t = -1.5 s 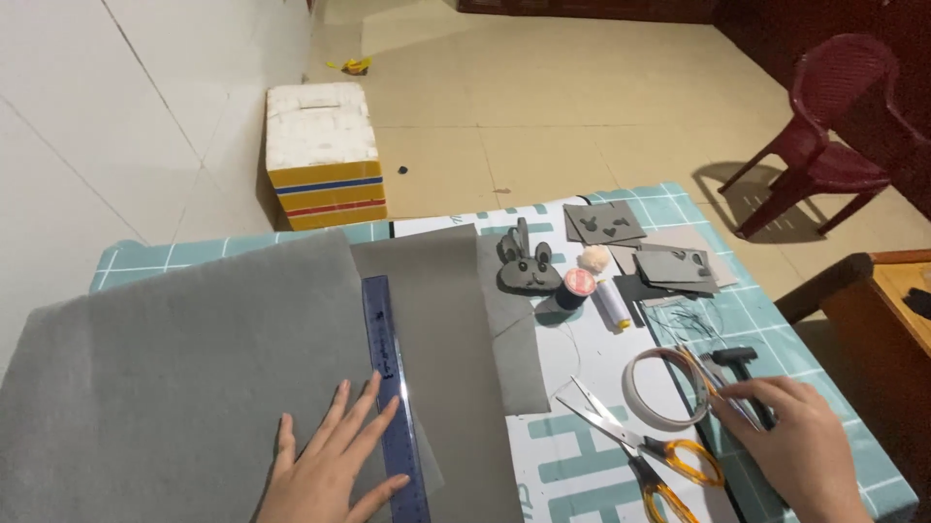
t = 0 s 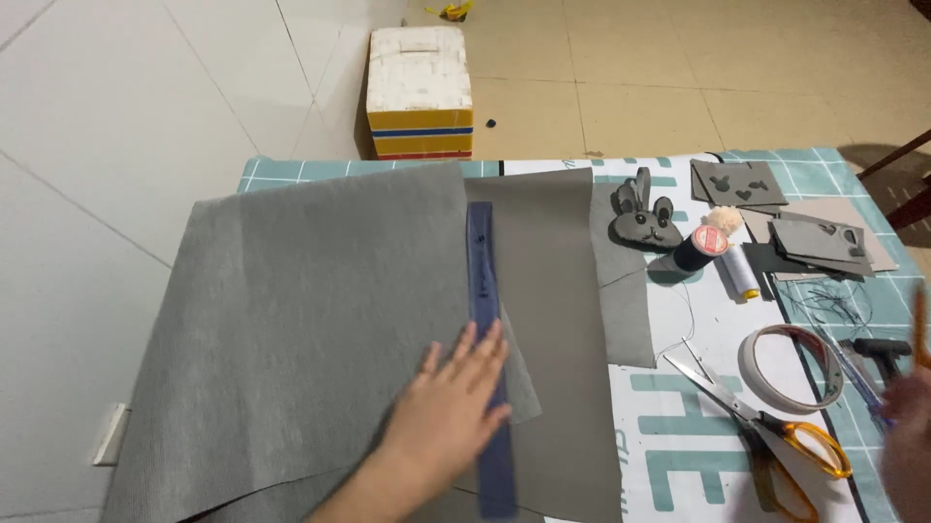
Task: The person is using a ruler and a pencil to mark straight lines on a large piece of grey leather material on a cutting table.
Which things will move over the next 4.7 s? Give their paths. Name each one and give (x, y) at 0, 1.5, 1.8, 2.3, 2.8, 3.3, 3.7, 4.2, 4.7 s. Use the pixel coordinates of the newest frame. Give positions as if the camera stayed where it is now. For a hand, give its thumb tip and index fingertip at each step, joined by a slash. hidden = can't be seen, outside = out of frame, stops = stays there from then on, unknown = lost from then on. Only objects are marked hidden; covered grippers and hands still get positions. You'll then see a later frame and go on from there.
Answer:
blue plastic ruler: (489, 356) (499, 333) (499, 329) (491, 298) (513, 349) (490, 348) (487, 300) (498, 297) (495, 335)
yellow pencil: (919, 337) (605, 302) (674, 271) (683, 283) (668, 288) (660, 289) (659, 293) (603, 318) (567, 331)
left hand: (514, 416)/(511, 348) (535, 409)/(498, 316) (532, 399)/(497, 313) (527, 393)/(498, 311) (536, 410)/(542, 355) (505, 359)/(489, 309) (516, 378)/(496, 325) (525, 438)/(515, 343) (525, 412)/(524, 380)
right hand: (887, 361)/(876, 353) (615, 292)/(592, 262) (641, 301)/(632, 253) (636, 309)/(634, 269) (618, 307)/(612, 280) (616, 311)/(604, 285) (613, 313)/(599, 287) (574, 331)/(559, 311) (533, 339)/(536, 322)

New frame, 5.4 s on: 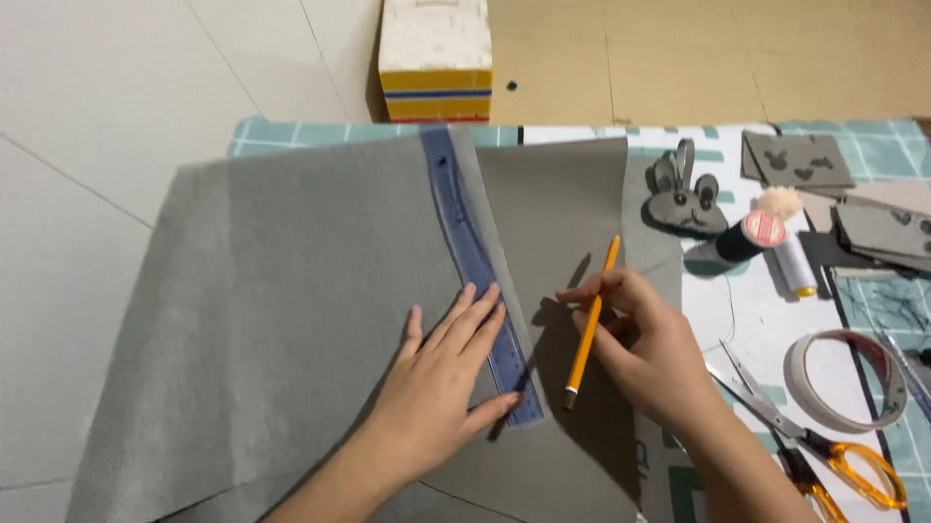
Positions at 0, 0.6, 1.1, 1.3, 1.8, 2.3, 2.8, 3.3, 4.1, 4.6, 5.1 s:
yellow pencil: (594, 320) (691, 290) (734, 293) (738, 295) (732, 295) (723, 298) (729, 322) (672, 318) (649, 335) (645, 333) (648, 324)
left hand: (522, 396)/(503, 307) (533, 398)/(515, 308) (530, 398)/(514, 306) (531, 398)/(513, 305) (533, 400)/(513, 307) (538, 408)/(517, 308) (538, 407)/(516, 312) stops
right hand: (581, 312)/(580, 305) (652, 265)/(664, 268) (682, 263)/(691, 263) (684, 262)/(693, 265) (678, 265)/(687, 268) (677, 268)/(681, 270) (698, 261)/(685, 297) (600, 283)/(606, 329) (554, 337)/(605, 375) (550, 338)/(607, 369) (564, 319)/(597, 368)

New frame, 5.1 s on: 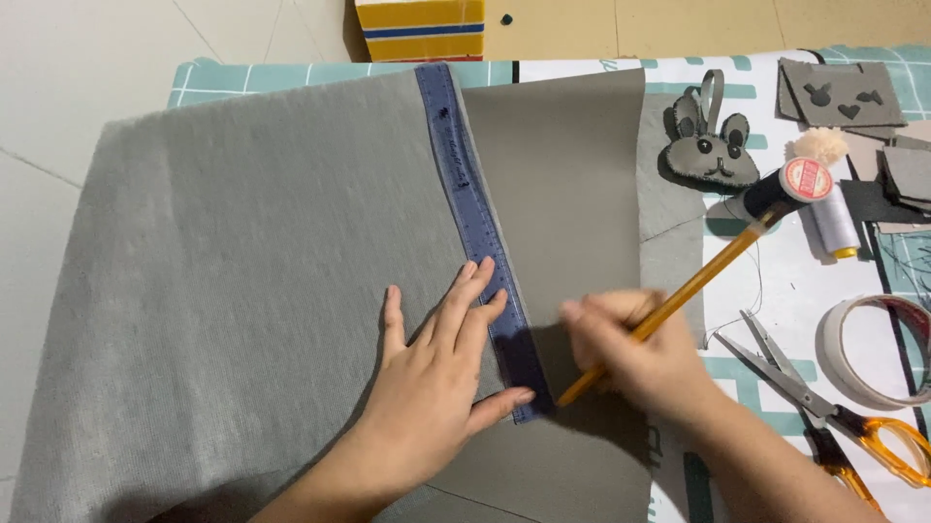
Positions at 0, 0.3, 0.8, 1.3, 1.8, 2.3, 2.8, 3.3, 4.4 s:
blue plastic ruler: (480, 240) (482, 243) (483, 251) (482, 262) (482, 266) (480, 265) stops
yellow pencil: (669, 307) (701, 281) (701, 274) (688, 296) (688, 298) (662, 288) (609, 247) stops
right hand: (568, 302)/(608, 358) (616, 253)/(640, 314) (641, 227)/(636, 284) (592, 269)/(612, 314) (593, 268)/(611, 312) (623, 229)/(607, 229) (610, 213)/(636, 224) (604, 218)/(637, 219) (602, 220)/(636, 223)

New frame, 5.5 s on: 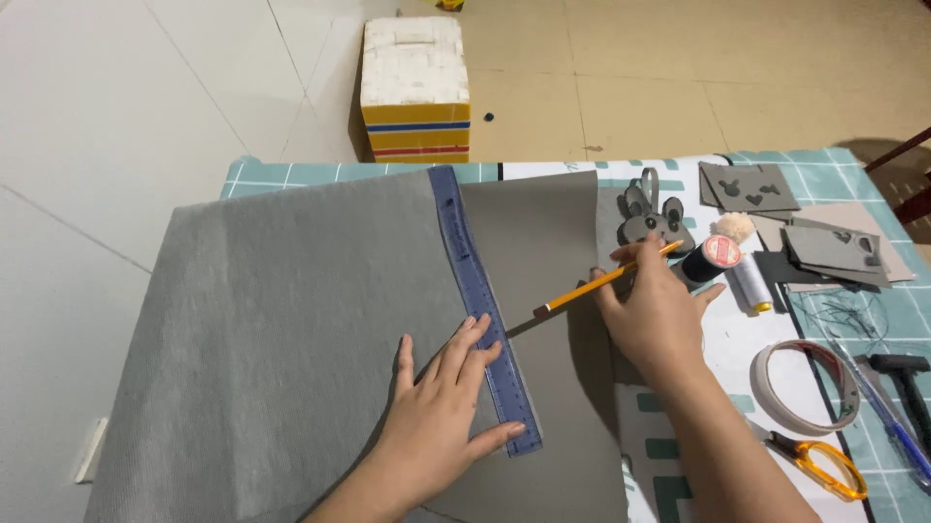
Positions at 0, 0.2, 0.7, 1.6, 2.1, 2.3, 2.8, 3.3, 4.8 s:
yellow pencil: (608, 278) (643, 276) (716, 335) (699, 327) (691, 328) (692, 332) (652, 334) (632, 321) (614, 304)
left hand: (525, 426)/(495, 342) (524, 428)/(494, 347) (525, 424)/(495, 342) (526, 423)/(495, 343) (527, 423)/(494, 342) (526, 429)/(495, 345) (544, 421)/(497, 363) (528, 421)/(501, 349) (523, 423)/(490, 356)
right hand: (601, 273)/(644, 237) (629, 248)/(644, 241) (700, 259)/(670, 292) (675, 258)/(634, 276) (665, 256)/(630, 262) (658, 259)/(642, 258) (616, 266)/(592, 289) (602, 269)/(578, 273) (548, 282)/(551, 333)

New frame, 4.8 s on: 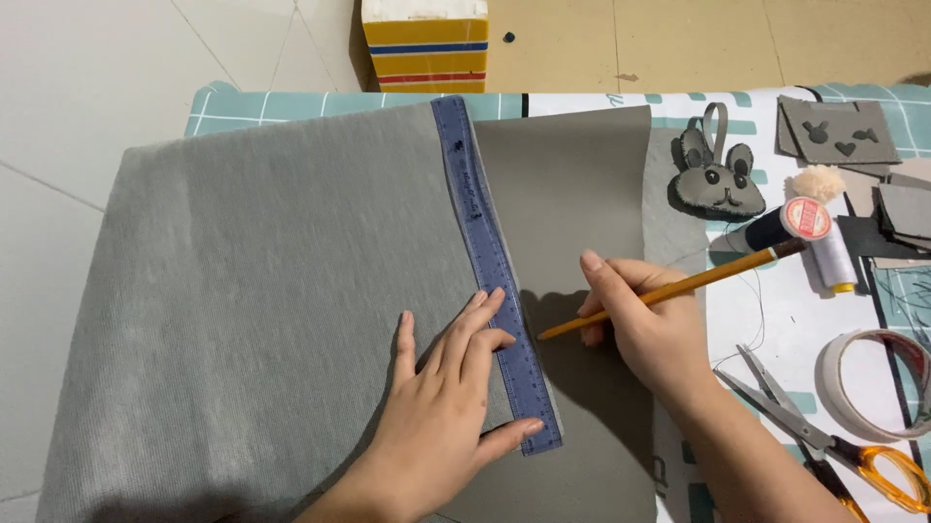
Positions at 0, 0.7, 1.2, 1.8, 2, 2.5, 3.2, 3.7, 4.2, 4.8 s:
yellow pencil: (669, 291) (629, 329) (627, 329) (637, 315) (638, 312) (646, 304) (652, 296) stops
right hand: (584, 258)/(583, 319) (543, 344)/(595, 390) (541, 344)/(593, 389) (549, 322)/(601, 370) (550, 319)/(603, 369) (556, 305)/(588, 359) (565, 289)/(587, 345) (563, 289)/(586, 346) stops

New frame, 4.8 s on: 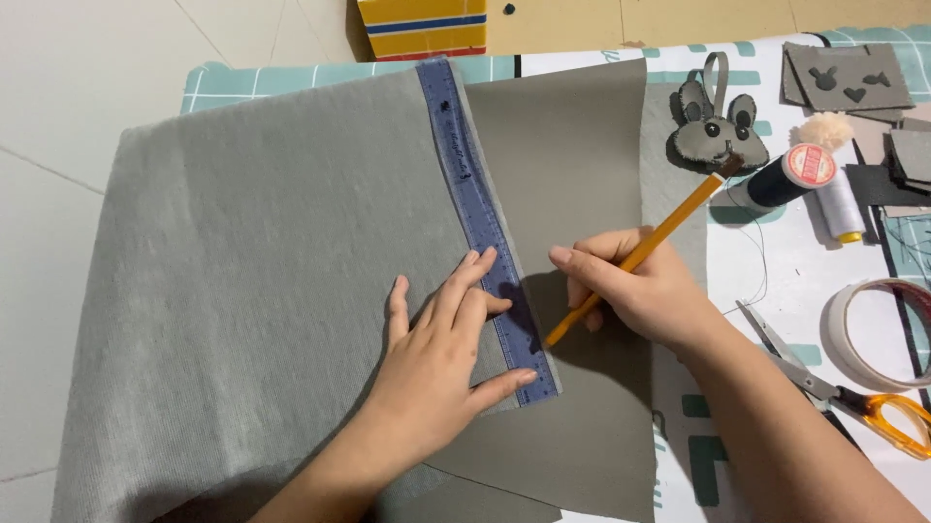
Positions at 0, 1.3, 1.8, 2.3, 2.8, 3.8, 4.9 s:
yellow pencil: (643, 251) (625, 281) (630, 270) (636, 262) (637, 259) (649, 248) (650, 246)
right hand: (550, 253)/(580, 310) (538, 303)/(588, 345) (544, 285)/(586, 334) (547, 271)/(585, 320) (547, 262)/(577, 315) (563, 237)/(569, 292) (569, 227)/(559, 273)

